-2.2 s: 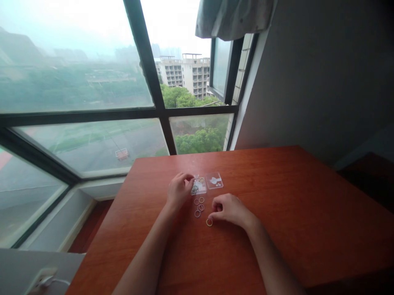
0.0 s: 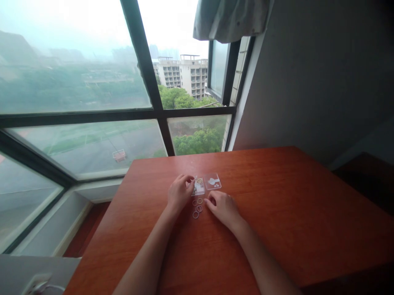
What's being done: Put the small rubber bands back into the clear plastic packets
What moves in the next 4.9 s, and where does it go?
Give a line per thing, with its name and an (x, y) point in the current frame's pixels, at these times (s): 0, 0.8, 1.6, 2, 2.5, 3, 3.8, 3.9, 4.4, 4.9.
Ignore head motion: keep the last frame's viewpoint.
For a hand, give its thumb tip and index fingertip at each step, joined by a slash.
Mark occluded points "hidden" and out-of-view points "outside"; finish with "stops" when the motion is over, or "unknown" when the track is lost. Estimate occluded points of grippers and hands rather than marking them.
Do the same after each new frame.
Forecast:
small white rubber band: (199, 201) (203, 201) (206, 190) (196, 181) hidden hidden hidden hidden hidden hidden
small pale pink rubber band: (199, 209) (199, 209) (199, 209) (199, 209) (199, 209) (201, 209) (206, 196) (207, 192) (206, 192) (197, 182)
left hand: (193, 181)/(194, 181) (193, 182)/(195, 182) (204, 191)/(205, 193) (195, 182)/(195, 184) (194, 181)/(195, 181) (191, 182)/(194, 181) (198, 186)/(200, 187) (200, 189)/(203, 190) (202, 194)/(205, 196) (194, 185)/(195, 186)
right hand: (207, 200)/(210, 203) (206, 201)/(205, 201) (208, 191)/(208, 195) (208, 194)/(207, 195) (207, 198)/(206, 199) (204, 209)/(206, 208) (207, 196)/(207, 198) (208, 194)/(209, 196) (208, 194)/(208, 196) (208, 197)/(206, 198)

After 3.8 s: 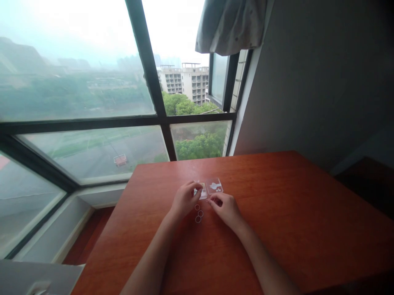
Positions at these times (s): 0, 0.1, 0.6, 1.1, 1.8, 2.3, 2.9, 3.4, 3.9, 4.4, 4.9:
small pale pink rubber band: (209, 201) (209, 197) (208, 196) (199, 186) hidden hidden hidden hidden hidden hidden hidden
small pale blue rubber band: (200, 214) (200, 214) (200, 214) (200, 214) (200, 213) (204, 214) (210, 196) (202, 189) hidden hidden hidden
small white rubber band: (198, 219) (198, 219) (198, 219) (198, 219) (198, 219) (198, 219) (198, 219) (198, 219) (198, 219) (202, 220) (203, 207)
left hand: (200, 191)/(202, 192) (202, 193)/(205, 195) (204, 199)/(208, 200) (197, 189)/(198, 190) (193, 188)/(196, 187) (191, 187)/(194, 185) (207, 199)/(209, 199) (200, 193)/(202, 195) (193, 188)/(195, 189) (192, 188)/(193, 189) (195, 189)/(197, 191)
right hand: (209, 200)/(210, 203) (210, 198)/(211, 201) (210, 198)/(210, 201) (210, 202)/(209, 203) (203, 213)/(206, 214) (206, 214)/(205, 213) (212, 196)/(212, 200) (210, 199)/(210, 200) (205, 212)/(206, 213) (206, 220)/(206, 218) (206, 208)/(206, 211)

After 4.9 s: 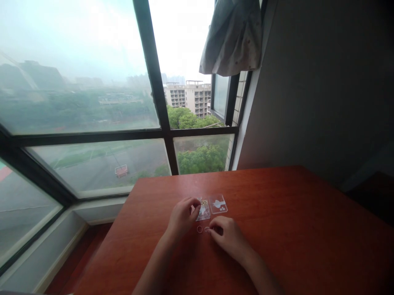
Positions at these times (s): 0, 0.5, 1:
small white rubber band: (207, 229) (211, 217) (203, 206)
left hand: (198, 207)/(200, 209) (206, 219)/(210, 221) (201, 210)/(203, 211)
right hand: (209, 230)/(210, 233) (213, 219)/(213, 222) (213, 225)/(212, 227)

